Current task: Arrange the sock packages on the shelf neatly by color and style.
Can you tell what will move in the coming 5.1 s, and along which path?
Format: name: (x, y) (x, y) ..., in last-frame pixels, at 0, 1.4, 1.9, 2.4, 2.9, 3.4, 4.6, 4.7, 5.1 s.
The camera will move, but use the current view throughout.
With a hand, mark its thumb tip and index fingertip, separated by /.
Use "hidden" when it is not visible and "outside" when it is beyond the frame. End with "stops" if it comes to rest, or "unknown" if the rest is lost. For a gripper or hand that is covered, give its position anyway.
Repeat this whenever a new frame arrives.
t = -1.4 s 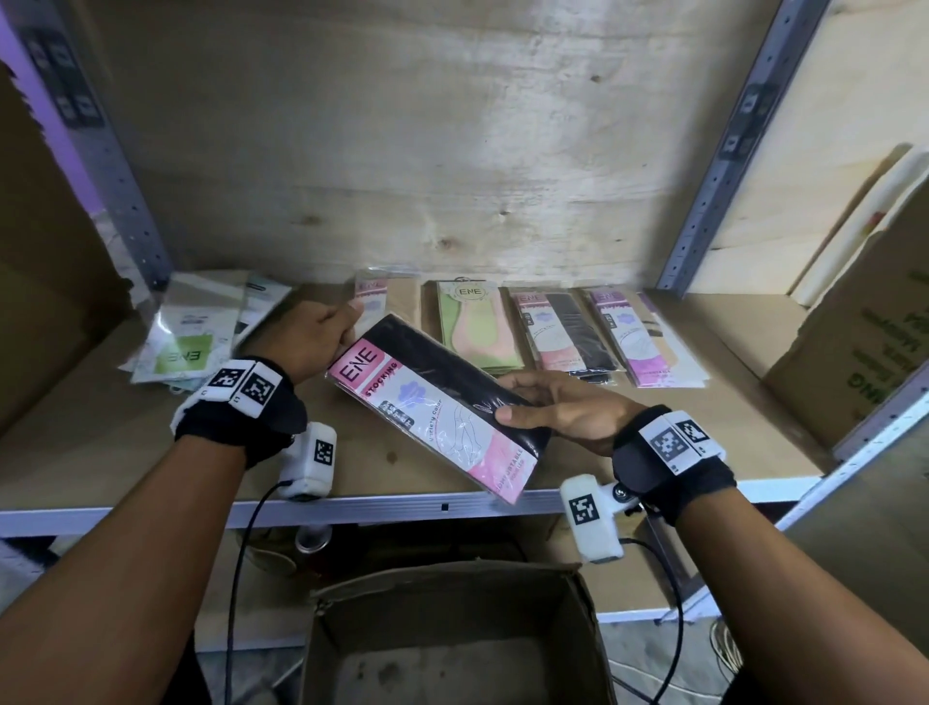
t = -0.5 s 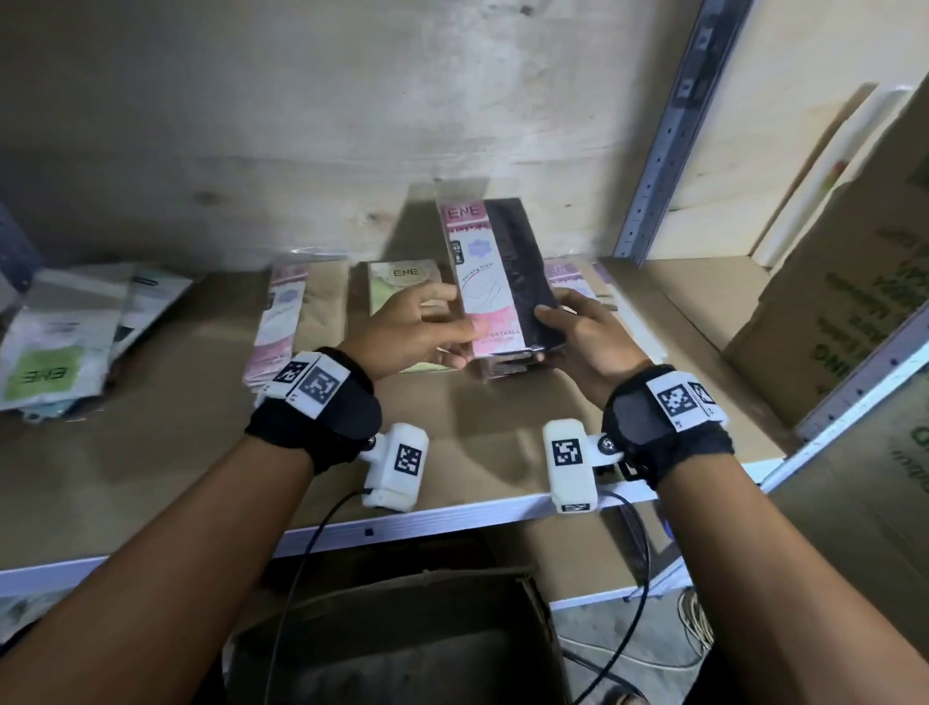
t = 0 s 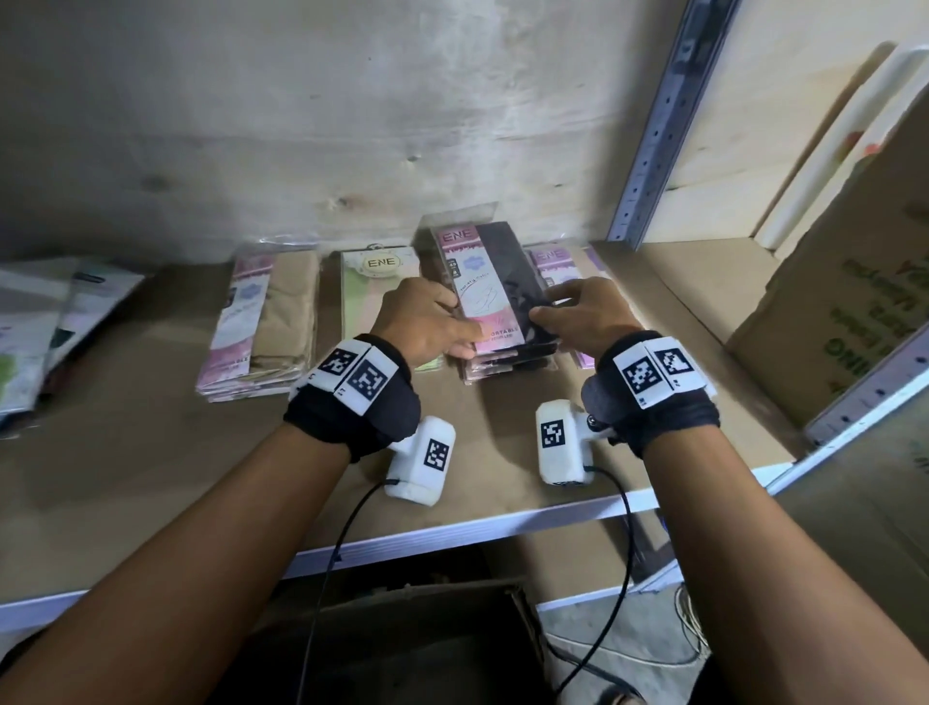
black stocking package with pink label: (492, 288) (474, 301) stops
green package of white liner socks: (17, 334) (17, 334) (17, 334) (33, 339) (74, 237) (291, 261) (325, 382) (315, 364) (347, 410)
left hand: (485, 340)/(473, 319) (129, 293)/(130, 319) outside outside outside (225, 224)/(226, 256) (239, 258)/(248, 292) (200, 252)/(218, 287) (252, 267)/(265, 299)
right hand: (532, 311)/(539, 300) (318, 364)/(323, 371) (103, 355)/(91, 362) (63, 376)/(80, 344) (113, 197)/(96, 205) (334, 247)/(342, 246) (436, 419)/(432, 415) (435, 417)/(435, 415) (385, 424)/(378, 417)

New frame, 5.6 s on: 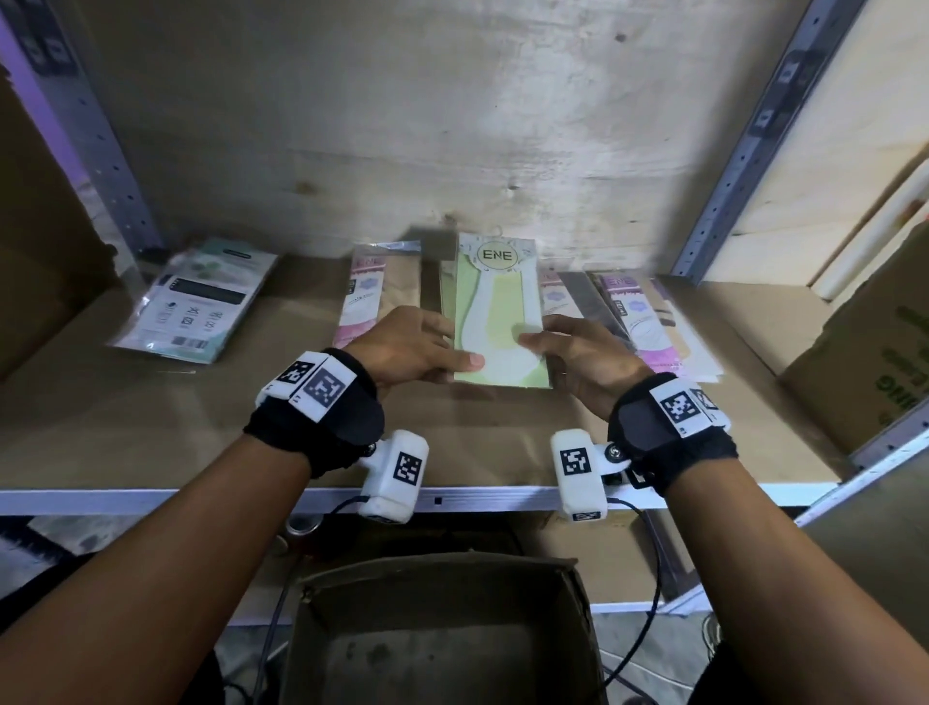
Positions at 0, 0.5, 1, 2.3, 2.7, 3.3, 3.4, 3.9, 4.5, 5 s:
green package of white liner socks: (499, 311) (489, 290) (481, 303) (478, 314) stops
beige mesh stocking package with blue label: (197, 299) (197, 299) (197, 299) (177, 294) (176, 294) (322, 179) (385, 175) (599, 243) (640, 348) (618, 301)
left hand: (481, 363)/(467, 344) (468, 317)/(449, 307) (468, 329)/(442, 315) (159, 294)/(140, 304) (133, 319)/(138, 320) (290, 221)/(285, 214) (336, 218)/(318, 219) (588, 235)/(544, 273) (586, 271)/(582, 278) (543, 257)/(535, 269)
right hand: (521, 341)/(518, 340) (509, 316)/(532, 297) (508, 331)/(520, 309) (216, 334)/(220, 325) (225, 325)/(249, 311) (406, 167)/(381, 174) (468, 178)/(438, 183) (610, 311)/(610, 288) (707, 352)/(681, 339) (734, 324)/(716, 339)

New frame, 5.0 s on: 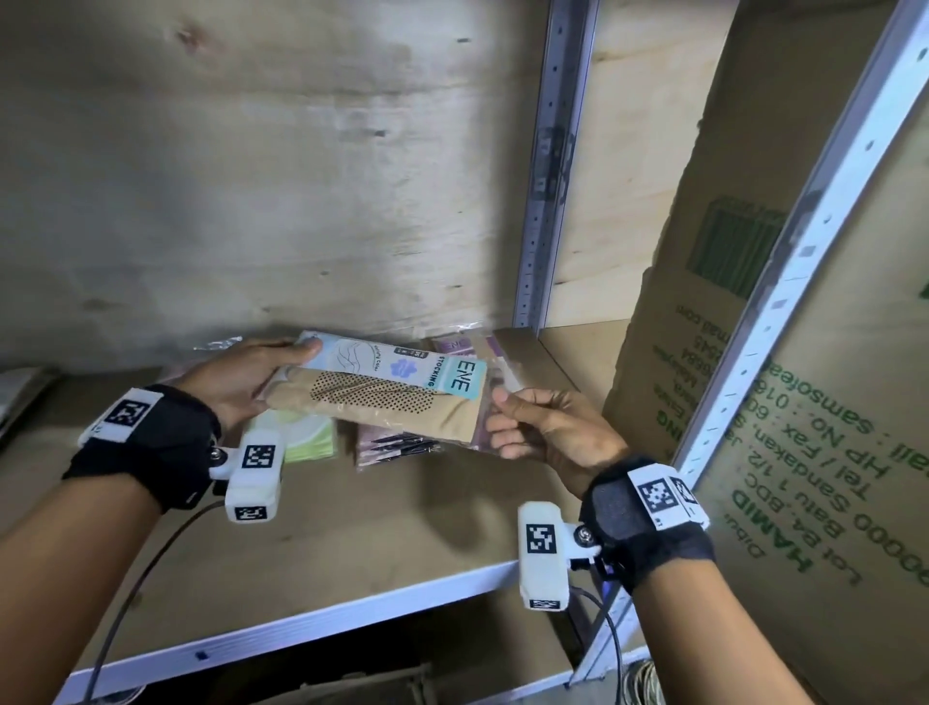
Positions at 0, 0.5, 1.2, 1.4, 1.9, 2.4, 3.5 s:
beige mesh stocking package with blue label: (380, 387) (434, 371) (488, 359) (485, 374) (490, 382) (457, 376) hidden
beige stocking package with pink label: (17, 392) (17, 392) (17, 392) (17, 392) (17, 392) (17, 392) (43, 434)
left hand: (321, 348)/(333, 356) (415, 409)/(404, 385) (486, 398)/(468, 379) (482, 405)/(458, 378) (485, 422)/(461, 391) (300, 343)/(281, 339) outside
right hand: (496, 392)/(490, 406) (475, 389)/(476, 384) (520, 388)/(532, 375) (516, 395)/(528, 383) (514, 403)/(530, 389) (451, 376)/(449, 371) outside

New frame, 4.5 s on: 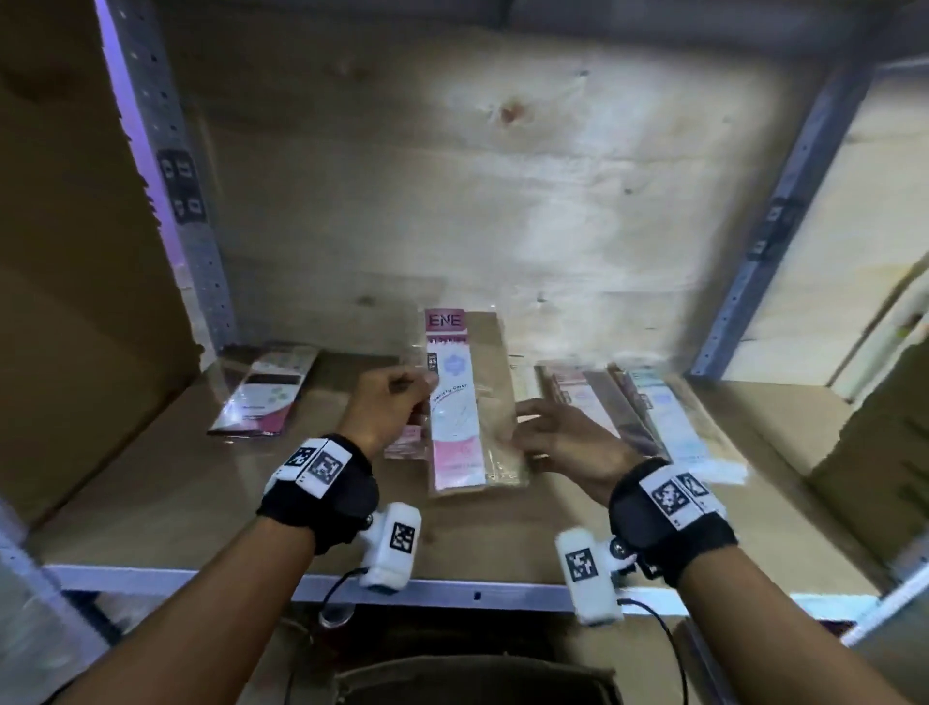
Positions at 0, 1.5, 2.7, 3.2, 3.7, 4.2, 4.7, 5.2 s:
beige stocking package with pink label: (470, 398) (483, 411) (425, 395) stops
black stocking package with pink label: (266, 390) (266, 390) (266, 390) (266, 390) (266, 390) (294, 380) (399, 297) (508, 381)
left hand: (433, 381)/(438, 385) (468, 419)/(466, 447) (396, 432)/(388, 422) (368, 388)/(360, 397) (223, 397)/(218, 408) (210, 389)/(233, 378) (370, 331)/(373, 321) (504, 371)/(506, 375)
right hand: (506, 442)/(502, 423) (527, 435)/(528, 429) (441, 421)/(458, 411) (436, 397)/(462, 373) (282, 415)/(284, 414) (312, 372)/(319, 359) (432, 281)/(424, 292) (538, 412)/(540, 410)

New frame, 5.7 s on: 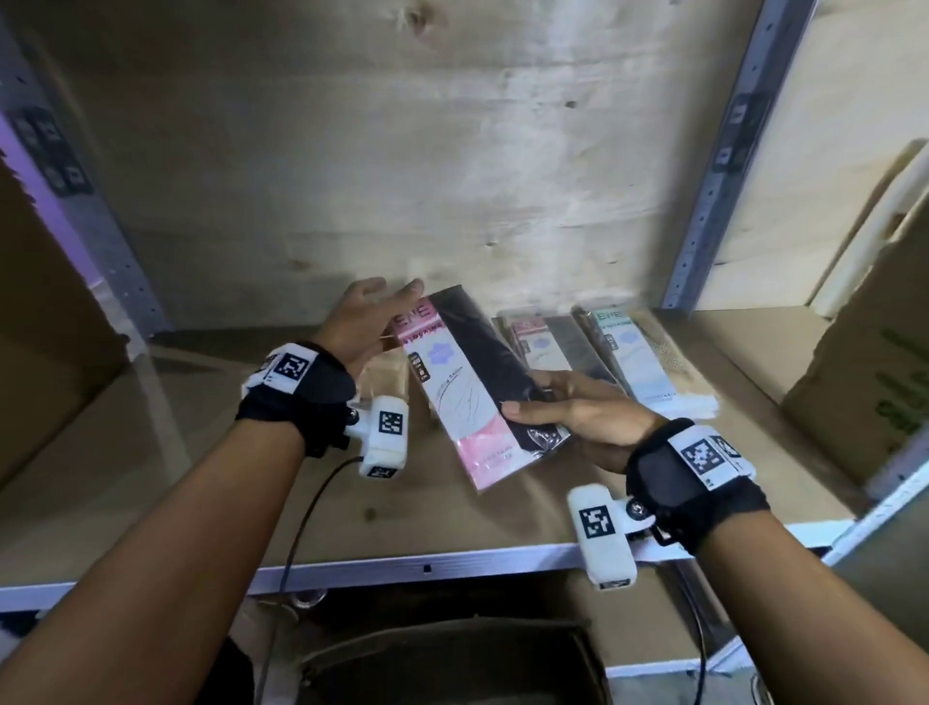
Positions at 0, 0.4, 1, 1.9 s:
black stocking package with pink label: (476, 385) (484, 416) (509, 413) (550, 332)
left hand: (419, 286)/(400, 287) (424, 311)/(416, 344) (400, 284)/(415, 337) (545, 368)/(526, 352)
right hand: (508, 416)/(490, 401) (536, 412)/(517, 418) (563, 405)/(542, 409) (587, 353)/(590, 350)

